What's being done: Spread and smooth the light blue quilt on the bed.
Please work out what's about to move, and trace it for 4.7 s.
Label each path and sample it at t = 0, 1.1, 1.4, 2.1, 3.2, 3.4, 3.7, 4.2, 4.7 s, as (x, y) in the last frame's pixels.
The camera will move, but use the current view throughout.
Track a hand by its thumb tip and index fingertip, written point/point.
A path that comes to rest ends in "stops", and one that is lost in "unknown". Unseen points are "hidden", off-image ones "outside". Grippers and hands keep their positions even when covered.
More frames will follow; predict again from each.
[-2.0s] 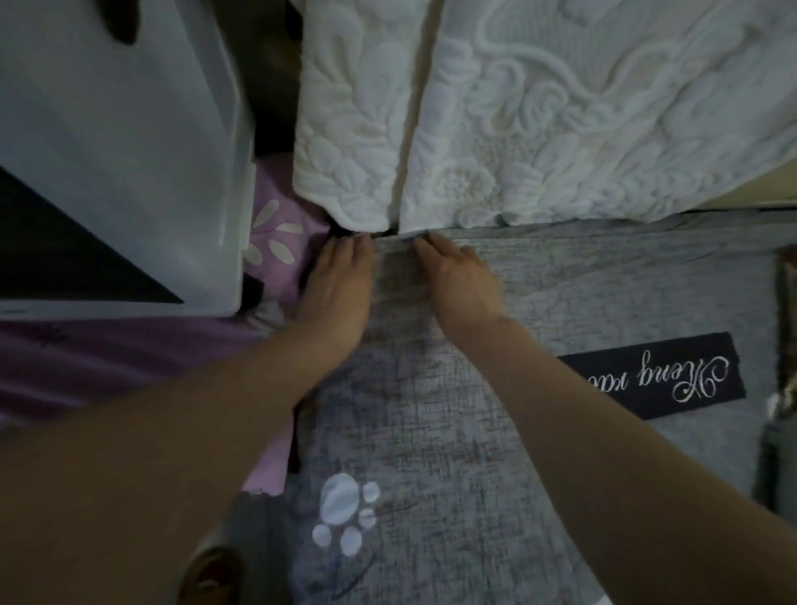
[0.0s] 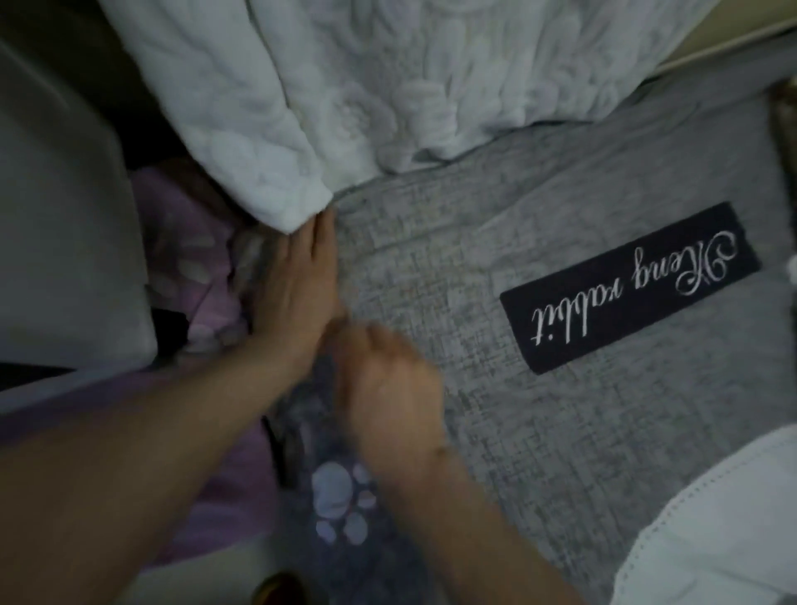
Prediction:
floral bed sheet: (787, 162) (787, 162) (787, 162) (787, 162) (787, 162) (787, 162) outside hidden hidden
gray printed mattress cover: (536, 362) (554, 286) (554, 286) (560, 270) (602, 270) stops
left hand: (318, 263)/(313, 211) (510, 221)/(504, 186) (546, 183)/(526, 146) (535, 155)/(528, 161) (542, 182)/(511, 156) (691, 274)/(640, 239) outside outside outside
right hand: (338, 363)/(341, 355) (528, 197)/(545, 166) (583, 172)/(624, 148) (591, 153)/(586, 164) outside outside outside outside outside

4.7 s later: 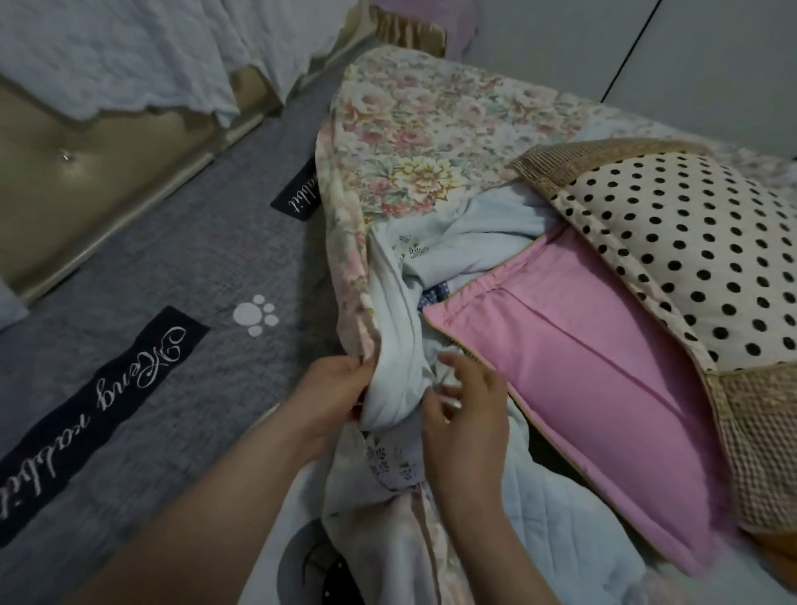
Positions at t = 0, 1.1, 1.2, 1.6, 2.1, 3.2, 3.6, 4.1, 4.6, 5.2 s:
floral bed sheet: (417, 168) (371, 204) (368, 203) (374, 188) (374, 188) (294, 498) outside outside outside outside
light blue quilt: (455, 349) (423, 435) (423, 435) (427, 413) (424, 409) (482, 356) stops
left hand: (379, 350)/(392, 375) (312, 445)/(325, 445) (287, 473)/(309, 465) (288, 443)/(268, 387) (353, 330)/(383, 328) outside outside outside outside outside
right hand: (428, 392)/(429, 359) (263, 598)/(264, 559) outside (347, 454)/(334, 454) (354, 425)/(355, 418) unknown

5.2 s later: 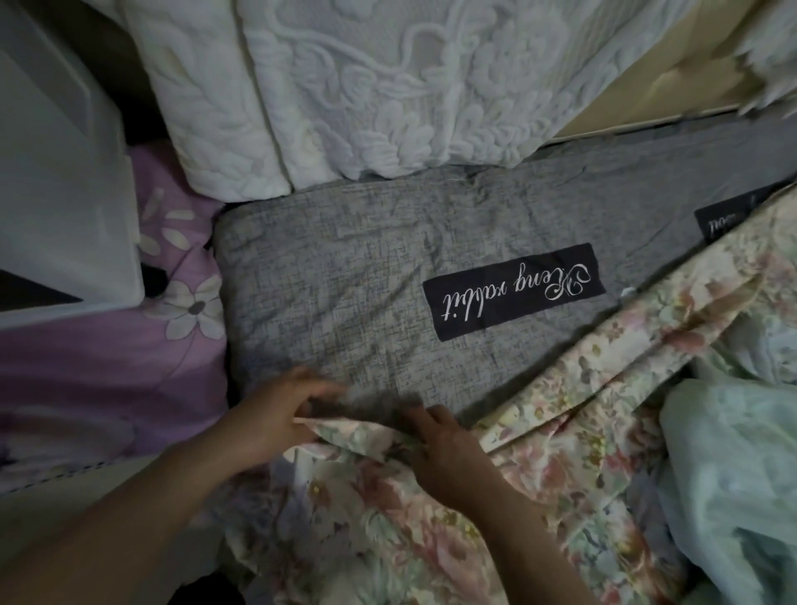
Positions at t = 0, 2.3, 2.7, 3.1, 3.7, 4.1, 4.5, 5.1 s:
floral bed sheet: (548, 462) (534, 295) (563, 275) (626, 236) (640, 247) (640, 247) (640, 247) (691, 240)
left hand: (325, 440)/(349, 399) (508, 193)/(514, 165) (502, 208)/(502, 179) (508, 203)/(508, 179) (507, 207)/(506, 188) (547, 211)/(555, 195) (558, 192)/(560, 175) (567, 195)/(568, 179)
right hand: (409, 442)/(402, 403) (546, 182)/(547, 163) (538, 191)/(541, 169) (538, 157)/(535, 151) (591, 175)/(615, 169) (580, 177)/(598, 168) (573, 179)/(593, 169) (639, 163)/(633, 174)

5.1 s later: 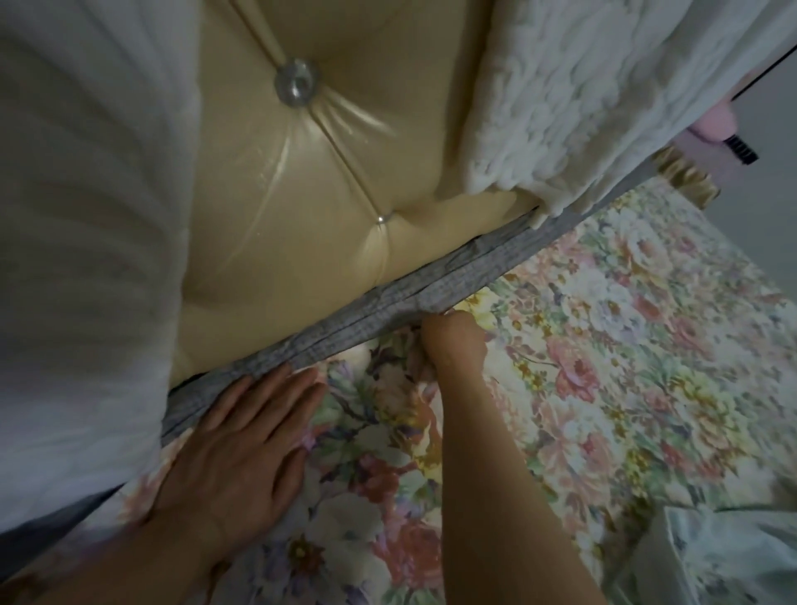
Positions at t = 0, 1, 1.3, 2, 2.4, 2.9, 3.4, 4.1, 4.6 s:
floral bed sheet: (536, 424) (479, 420) (460, 432) (459, 472) (459, 472) (459, 472) outside outside outside
left hand: (306, 438)/(318, 386) (313, 442)/(323, 386) (298, 436)/(314, 379) (298, 435)/(308, 383) outside/(272, 514) outside/(129, 532) outside/(86, 586) unknown
right hand: (432, 317)/(433, 327) (502, 262)/(502, 271) (461, 272)/(463, 277) (315, 441)/(348, 397) (328, 438)/(355, 392) (296, 482)/(332, 424) outside/(173, 571) outside outside

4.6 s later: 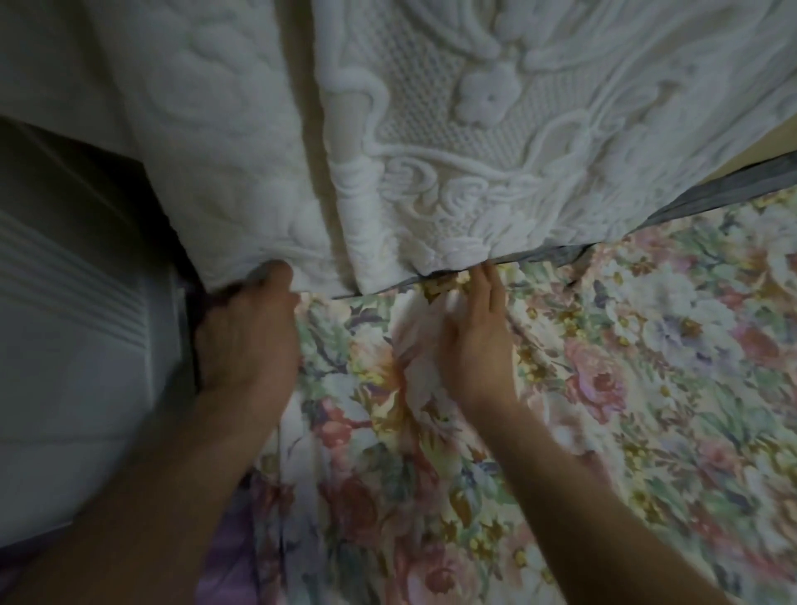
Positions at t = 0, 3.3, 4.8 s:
floral bed sheet: (523, 424) (519, 452) outside
left hand: (288, 291)/(277, 287) outside/(318, 592) (395, 399)/(385, 342)
right hand: (455, 309)/(475, 264) (297, 475)/(280, 442) (428, 418)/(434, 358)

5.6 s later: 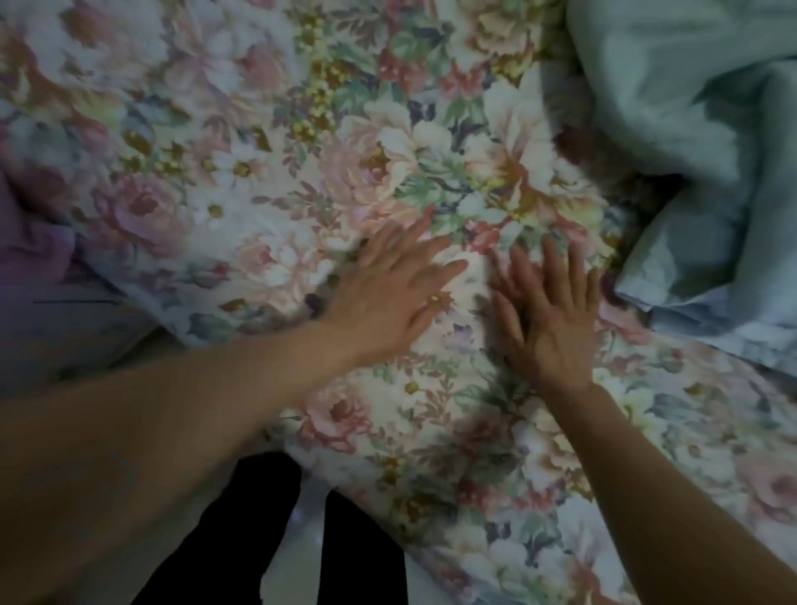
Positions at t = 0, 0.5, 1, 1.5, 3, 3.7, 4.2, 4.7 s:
floral bed sheet: (448, 274) (448, 274) (448, 274) (448, 274) outside outside outside outside
left hand: (399, 295)/(412, 263) (463, 318)/(467, 265) (412, 480)/(443, 430) (392, 580)/(452, 546) outside outside outside outside
right hand: (457, 314)/(474, 264) (503, 329)/(514, 287) (422, 544)/(409, 500) (502, 604)/(459, 545) outside outside outside outside

